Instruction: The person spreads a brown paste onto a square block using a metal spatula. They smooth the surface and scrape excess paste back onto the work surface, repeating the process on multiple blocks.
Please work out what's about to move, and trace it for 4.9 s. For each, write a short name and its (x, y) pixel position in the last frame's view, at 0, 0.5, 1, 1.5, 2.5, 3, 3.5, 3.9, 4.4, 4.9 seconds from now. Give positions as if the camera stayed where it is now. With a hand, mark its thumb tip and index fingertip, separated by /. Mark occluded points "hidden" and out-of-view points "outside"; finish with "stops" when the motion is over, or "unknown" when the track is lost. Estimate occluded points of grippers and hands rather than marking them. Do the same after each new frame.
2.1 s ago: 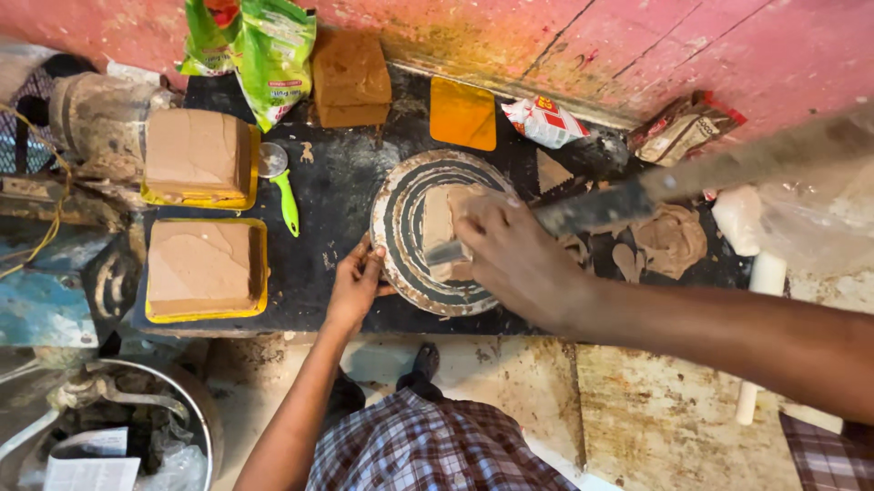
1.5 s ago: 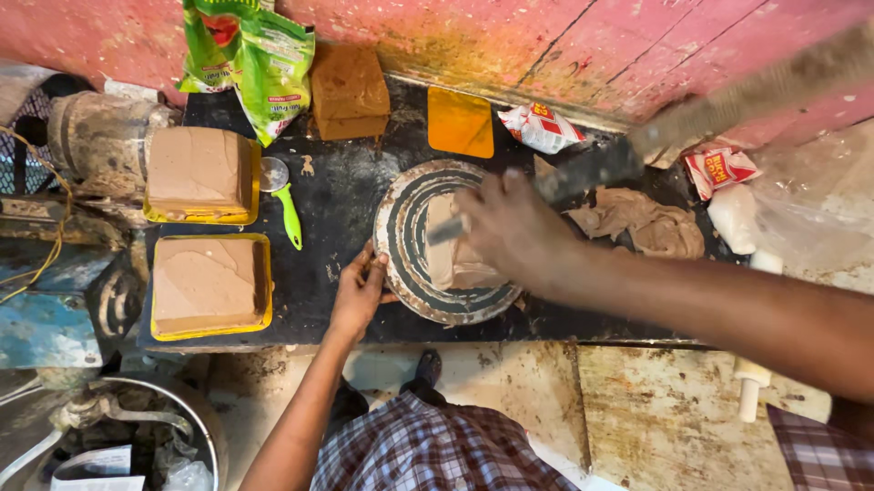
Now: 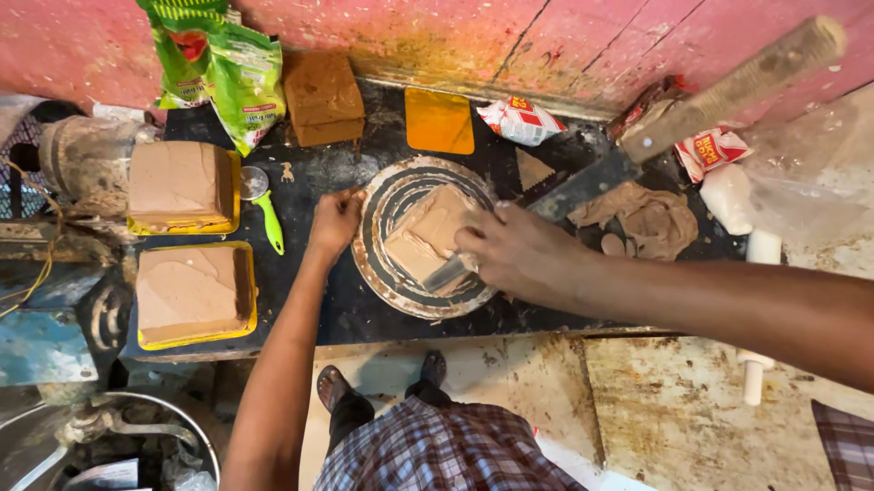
long metal spatula with wooden handle: (587, 184) (587, 187) (607, 319) (594, 328) (596, 286) (537, 185) (509, 165) (519, 147) (512, 116) (501, 115)
round ringed cake turntable: (429, 239) (427, 241) (450, 255) (436, 250) (428, 247) (425, 248) stops
square cake block with brown frosting: (432, 235) (427, 240) (451, 255) (430, 255) (425, 247) (416, 247) (414, 247) (424, 244) stops
left hand: (362, 194)/(361, 192) (367, 187)/(364, 183) (370, 259)/(374, 257) (382, 285)/(388, 287) (355, 282)/(365, 282) (361, 268)/(354, 249) (357, 265)/(348, 244) stops
right hand: (501, 270)/(510, 264) (487, 266)/(493, 260) (604, 333)/(609, 323) (605, 352)/(603, 335) (618, 304)/(600, 293) (455, 262)/(459, 253) (436, 249)/(445, 242) (433, 214)/(443, 211) (426, 188)/(431, 188) (433, 200)/(444, 202)

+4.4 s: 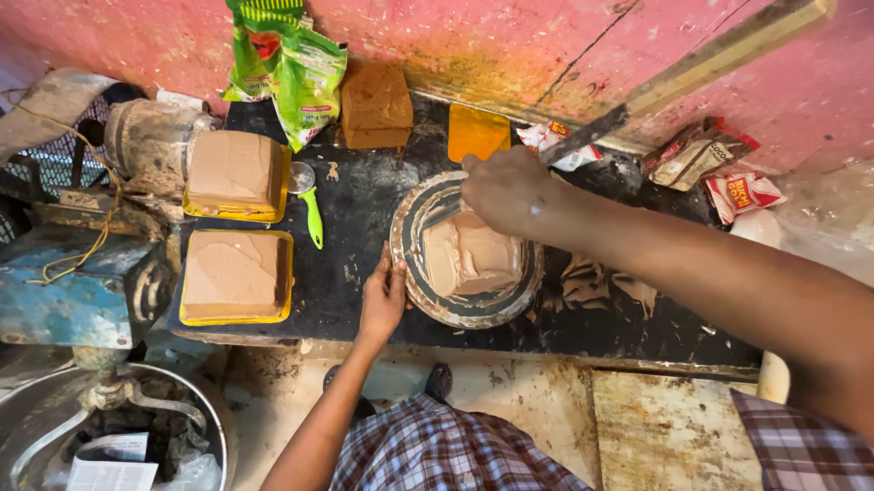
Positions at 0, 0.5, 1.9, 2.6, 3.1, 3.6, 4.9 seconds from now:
long metal spatula with wooden handle: (580, 139) (571, 138) (586, 168) (648, 218) (643, 344) (643, 373) (596, 190)
round ringed cake turntable: (466, 251) (464, 253) (468, 250) (457, 253) (491, 254) (468, 266) (461, 257)
square cake block with brown frosting: (470, 252) (469, 254) (459, 245) (455, 243) (486, 245) (461, 258) (451, 244)
left hand: (403, 265)/(392, 242) (403, 264)/(391, 242) (400, 225)/(395, 215) (394, 204)/(393, 201) (422, 268)/(419, 259) (415, 280)/(420, 299) (397, 278)/(388, 259)
right hand: (488, 198)/(493, 199) (495, 211)/(505, 213) (495, 253)/(505, 239) (555, 288)/(559, 287) (642, 360)/(642, 354) (646, 396)/(644, 382) (507, 250)/(515, 245)

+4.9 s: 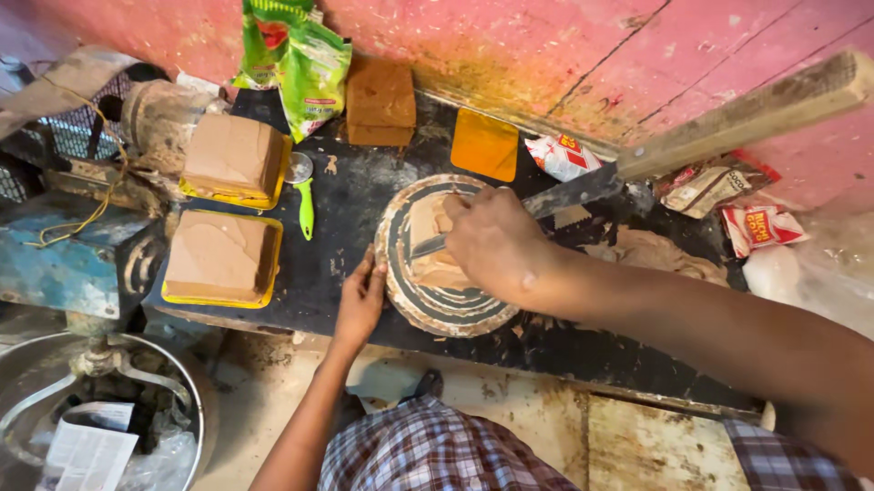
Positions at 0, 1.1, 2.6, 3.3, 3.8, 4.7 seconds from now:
long metal spatula with wooden handle: (574, 192) (553, 180) (559, 195) (549, 157) (558, 174) (608, 371)
square cake block with brown frosting: (441, 241) (440, 242) (439, 238) (441, 235) (444, 238) (467, 240)
left hand: (383, 269)/(378, 251) (371, 256)/(366, 235) (372, 250)/(367, 234) (376, 222)/(374, 208) (384, 202)/(385, 194) (390, 246)/(394, 256)
right hand: (479, 246)/(488, 242) (458, 239)/(469, 224) (452, 247)/(458, 241) (430, 244)/(454, 229) (463, 248)/(466, 250) (604, 389)/(610, 385)

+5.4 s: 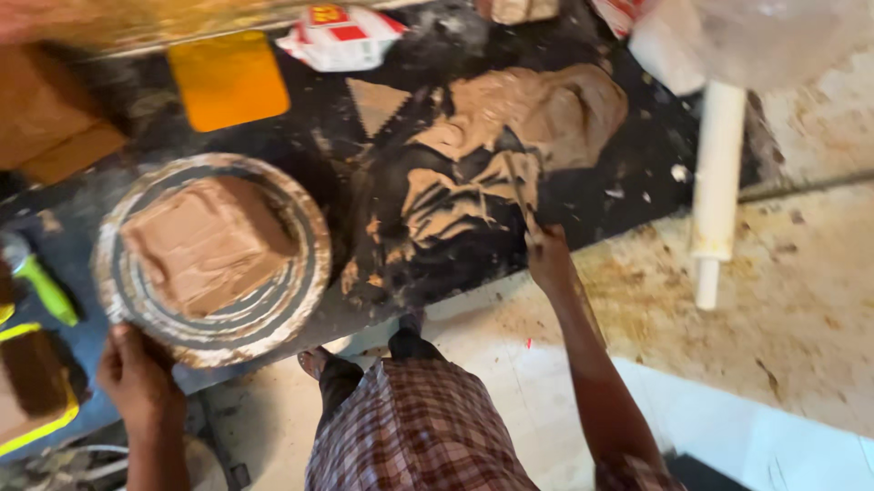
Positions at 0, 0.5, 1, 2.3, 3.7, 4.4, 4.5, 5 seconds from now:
long metal spatula with wooden handle: (530, 225) (295, 274) outside (19, 103) (30, 122) (288, 278) (310, 232) (461, 208)
round ringed cake turntable: (213, 261) (195, 252) (188, 250) (198, 249) (192, 256) (195, 264) stops
square cake block with brown frosting: (208, 244) (189, 232) (171, 237) (196, 231) (191, 250) (200, 251) stops
left hand: (124, 329)/(147, 335) (85, 332)/(90, 307) (86, 326)/(80, 298) (70, 303)/(73, 281) (35, 256)/(42, 244) outside (24, 336)/(35, 319) (376, 296)/(383, 294)
right hand: (532, 237)/(532, 223) (345, 295)/(319, 283) outside (27, 251)/(25, 229) (56, 275)/(72, 265) (328, 295)/(292, 290) (345, 268)/(326, 257) (426, 253)/(421, 232)

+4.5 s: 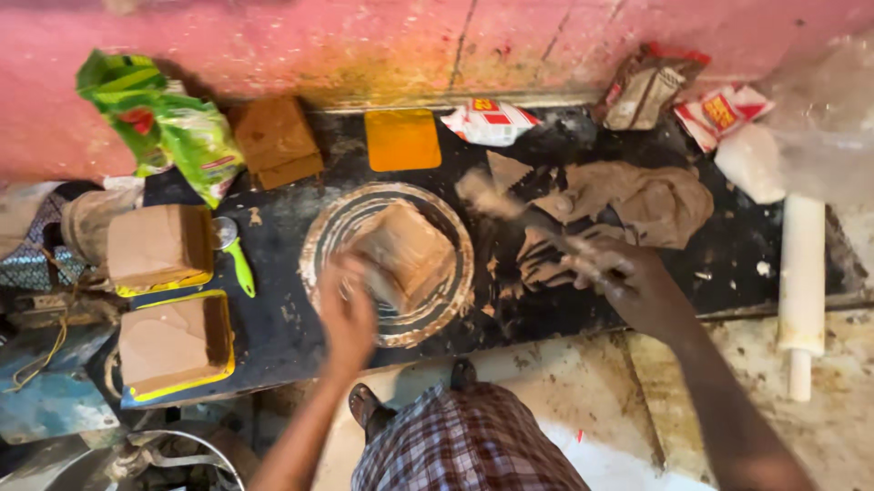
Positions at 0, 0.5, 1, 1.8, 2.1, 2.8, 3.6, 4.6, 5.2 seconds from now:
long metal spatula with wooden handle: (560, 240) (636, 255) (617, 280) (565, 205) (517, 244) (465, 235) (463, 279) (591, 275) (574, 227)
round ringed cake turntable: (386, 265) (386, 265) (386, 265) (386, 265) (386, 265) (389, 259) (387, 257) (425, 254) (425, 254)
square cake block with brown frosting: (399, 255) (399, 255) (399, 255) (399, 255) (399, 255) (397, 254) (398, 252) (433, 249) (433, 249)
left hand: (354, 273)/(361, 264) (548, 316)/(550, 317) (534, 338)/(535, 338) (540, 311)/(539, 302) (385, 350)/(373, 344) (339, 314)/(346, 301) (334, 308)/(340, 294) (508, 338)/(505, 344) (522, 331)/(516, 321)
right hand: (581, 270)/(568, 260) (611, 283)/(606, 267) (668, 249)/(671, 251) (556, 255)/(549, 241) (544, 272)/(533, 247) (495, 268)/(482, 247) (491, 313)/(478, 287) (702, 210)/(705, 196) (556, 280)/(549, 262)

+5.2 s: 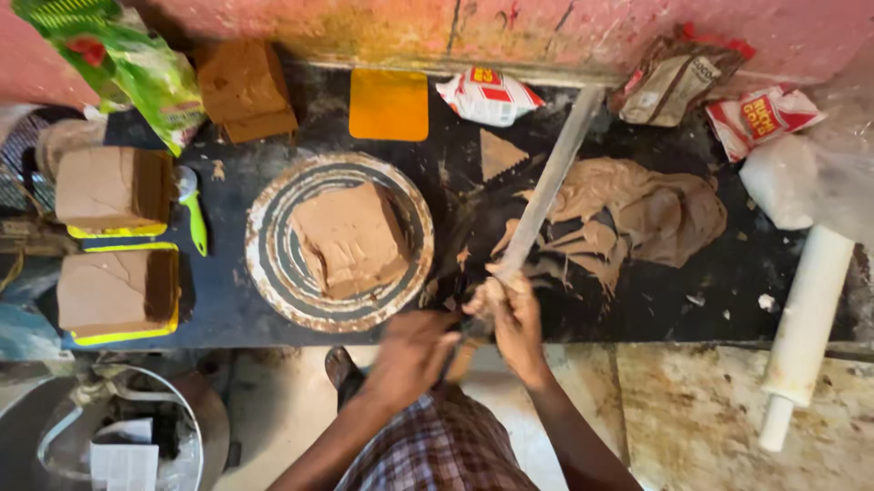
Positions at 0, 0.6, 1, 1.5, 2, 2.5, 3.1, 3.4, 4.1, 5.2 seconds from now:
long metal spatula with wooden handle: (526, 235) (482, 256) (406, 242) (397, 234) (376, 268) (423, 248) (525, 309) (518, 248) (463, 240) (393, 251)
round ringed cake turntable: (340, 243) (329, 244) (319, 237) (318, 235) (324, 236) (338, 238) (338, 238) (338, 238) (336, 240) (330, 237)
square cake block with brown frosting: (350, 239) (337, 232) (322, 221) (319, 220) (323, 218) (335, 220) (335, 220) (335, 220) (329, 222) (317, 230)
left hand: (447, 344)/(444, 332) (273, 317)/(282, 311) (243, 281)/(261, 272) (240, 277)/(260, 271) (241, 277)/(261, 267) (337, 337)/(336, 305) (412, 346)/(412, 350) (436, 320)/(432, 336) (268, 306)/(284, 308) (242, 282)/(264, 280)
right hand: (495, 292)/(493, 271) (483, 297)/(480, 285) (421, 286)/(418, 257) (416, 281)/(412, 253) (398, 321)/(395, 287) (420, 290)/(412, 290) (731, 244)/(741, 237) (585, 266)/(589, 245) (472, 299)/(473, 275) (406, 292)/(413, 274)

